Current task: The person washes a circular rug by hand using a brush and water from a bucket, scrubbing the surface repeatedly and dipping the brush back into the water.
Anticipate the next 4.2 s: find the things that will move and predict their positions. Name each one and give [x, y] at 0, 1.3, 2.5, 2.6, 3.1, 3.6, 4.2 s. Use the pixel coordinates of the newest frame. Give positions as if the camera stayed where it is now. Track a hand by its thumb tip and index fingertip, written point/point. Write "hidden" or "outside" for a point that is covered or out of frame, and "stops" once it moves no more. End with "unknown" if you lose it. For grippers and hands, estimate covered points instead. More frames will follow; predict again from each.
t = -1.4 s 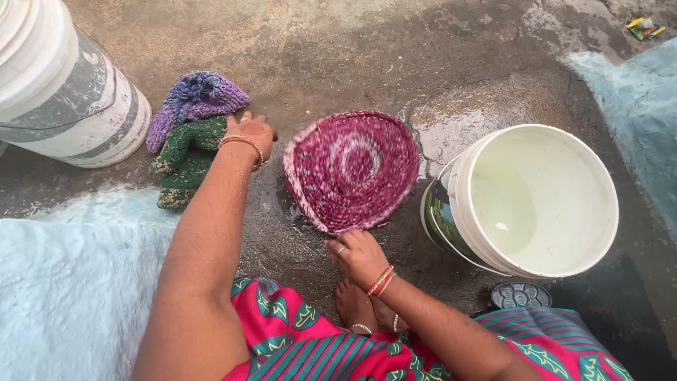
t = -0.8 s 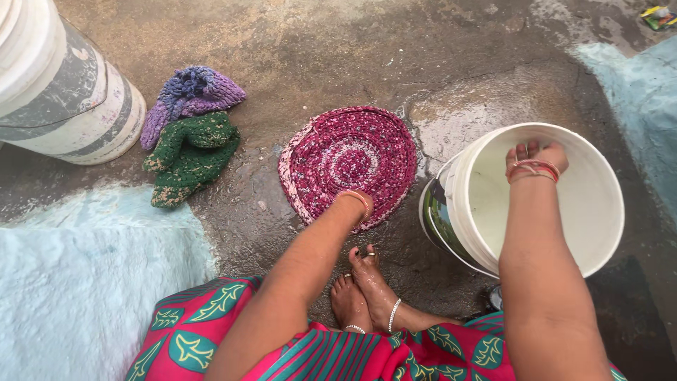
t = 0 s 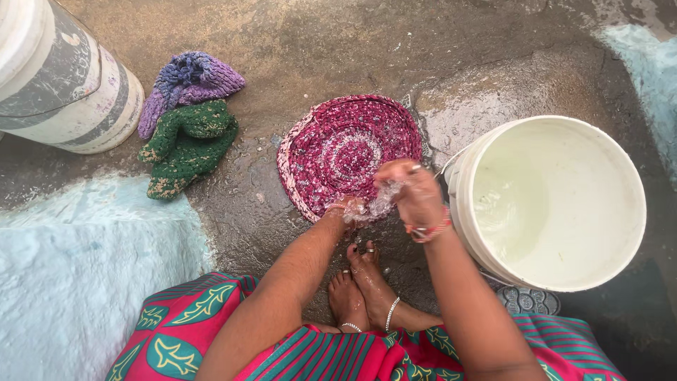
left hand: [364, 229]/[363, 215] [374, 196]/[364, 173] [355, 204]/[337, 173] [356, 203]/[338, 172] [352, 188]/[340, 167] [347, 185]/[339, 172] [369, 218]/[372, 191]
right hand: [385, 178]/[378, 181] [371, 234]/[374, 232] [355, 203]/[372, 174] [367, 221]/[375, 188] [361, 193]/[375, 161] [364, 187]/[389, 157] [372, 233]/[392, 201]

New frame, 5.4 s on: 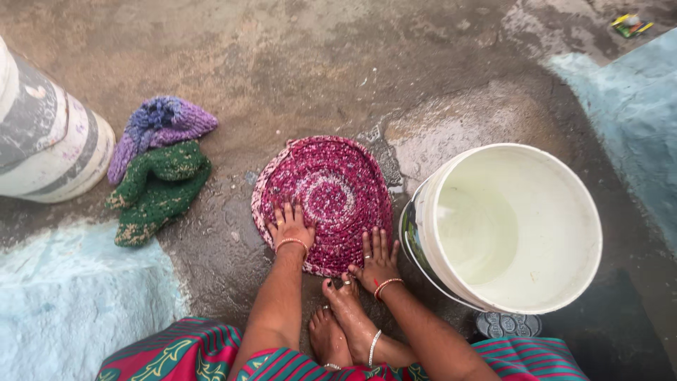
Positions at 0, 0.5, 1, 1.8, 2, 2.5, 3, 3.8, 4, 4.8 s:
left hand: [316, 224]/[295, 199] [326, 257]/[304, 209] [327, 260]/[306, 208] [305, 243]/[308, 216] [307, 230]/[309, 218] [312, 246]/[307, 240] [313, 264]/[306, 263] [332, 227]/[306, 199] [338, 232]/[311, 202] [340, 240]/[331, 209]
right hand: [349, 265]/[368, 231] [348, 253]/[366, 221] [352, 255]/[369, 222] [356, 257]/[372, 223] [356, 258]/[372, 223] [347, 262]/[364, 227] [469, 159]/[469, 147] [478, 190]/[487, 214] [438, 194]/[434, 215] [390, 278]/[377, 259]

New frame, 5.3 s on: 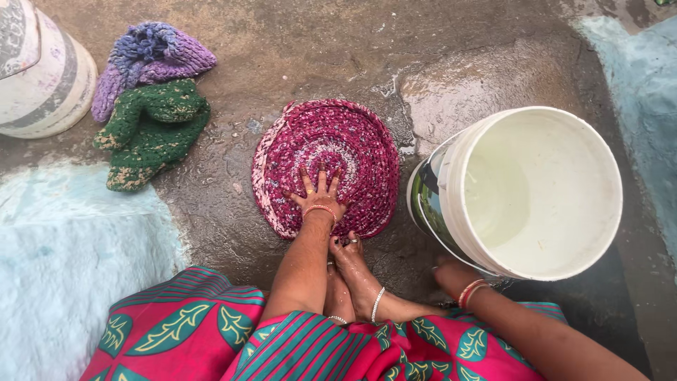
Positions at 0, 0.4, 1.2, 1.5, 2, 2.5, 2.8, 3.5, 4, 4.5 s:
blue and white scrub brush with grey back: [423, 229] [342, 176] [339, 156] [351, 180] [350, 192] [322, 154] [296, 121] [267, 147] [315, 139] [379, 154]
left hand: [345, 208]/[336, 174] [327, 169]/[318, 160] [327, 181]/[335, 148] [350, 206]/[345, 173] [343, 217]/[343, 183] [327, 179]/[306, 149] [309, 144]/[285, 114] [283, 165]/[255, 136] [312, 157]/[311, 135] [361, 158]/[385, 143]
right hand: [441, 276]/[441, 274] [354, 212]/[350, 198] [362, 218]/[376, 187] [362, 220]/[376, 187] [359, 217]/[373, 191] [358, 218]/[371, 185] stops

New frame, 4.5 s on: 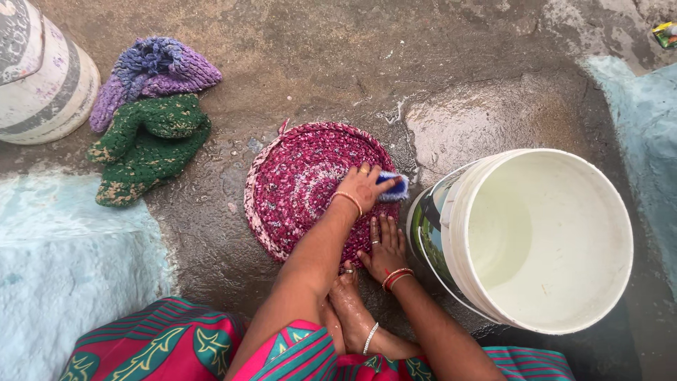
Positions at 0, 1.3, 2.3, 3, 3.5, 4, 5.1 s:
blue and white scrub brush with grey back: [387, 186] [330, 193] [275, 165] [357, 193] [341, 224] [283, 140] [165, 27]
left hand: [367, 188]/[393, 175] [332, 220]/[326, 189] [276, 180]/[266, 155] [343, 197]/[361, 182] [322, 241]/[351, 210] [300, 160]/[258, 126] [198, 71]/outside
right hand: [359, 250]/[376, 216] [351, 251]/[368, 217] [352, 251]/[369, 217] [357, 253]/[360, 235] [360, 261]/[361, 247] [345, 245]/[353, 237] [340, 263]/[340, 258]

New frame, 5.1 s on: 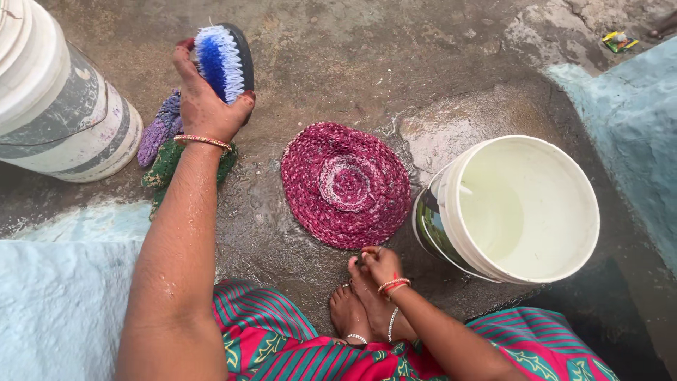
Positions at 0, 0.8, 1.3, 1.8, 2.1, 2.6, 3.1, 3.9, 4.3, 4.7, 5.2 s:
blue and white scrub brush with grey back: [223, 65] [287, 102] [324, 134] [344, 157] [393, 194] [338, 169] [339, 179] [338, 181] [345, 182] [340, 165] [394, 201]
left hand: [246, 95]/[186, 42] [295, 128]/[270, 68] [319, 165]/[314, 108] [339, 185]/[335, 131] [393, 208]/[391, 157] [341, 191]/[321, 148] [343, 202]/[325, 162] [342, 203]/[326, 166] [353, 197]/[330, 168] [337, 180]/[342, 155] [382, 208]/[398, 191]
right hand: [365, 254]/[363, 250] [335, 257]/[331, 250] [488, 175]/[487, 182] [465, 179]/[465, 192] [405, 191]/[397, 179] [384, 187]/[391, 171] [380, 191]/[381, 170] [374, 237]/[377, 210] [369, 241]/[372, 214] stops

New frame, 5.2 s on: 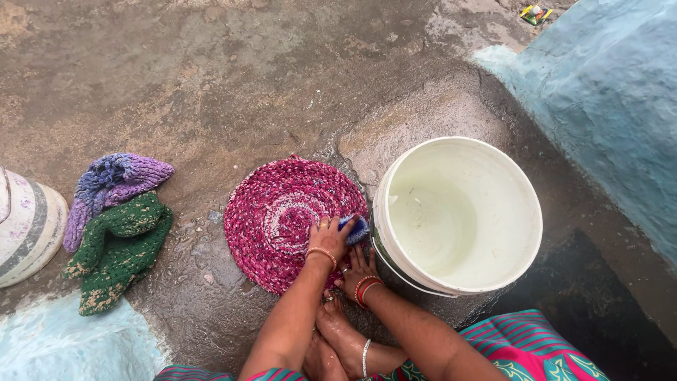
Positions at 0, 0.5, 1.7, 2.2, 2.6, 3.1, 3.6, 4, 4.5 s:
blue and white scrub brush with grey back: [351, 230] [247, 224] [326, 233] [324, 233] [249, 229] [289, 218] [332, 229] [248, 215] [347, 217]
left hand: [341, 239]/[353, 218] [263, 240]/[242, 217] [329, 254]/[323, 223] [325, 251]/[323, 222] [264, 242]/[244, 222] [283, 236]/[286, 206] [325, 247]/[332, 220] [263, 227]/[243, 207] [332, 227]/[348, 208]

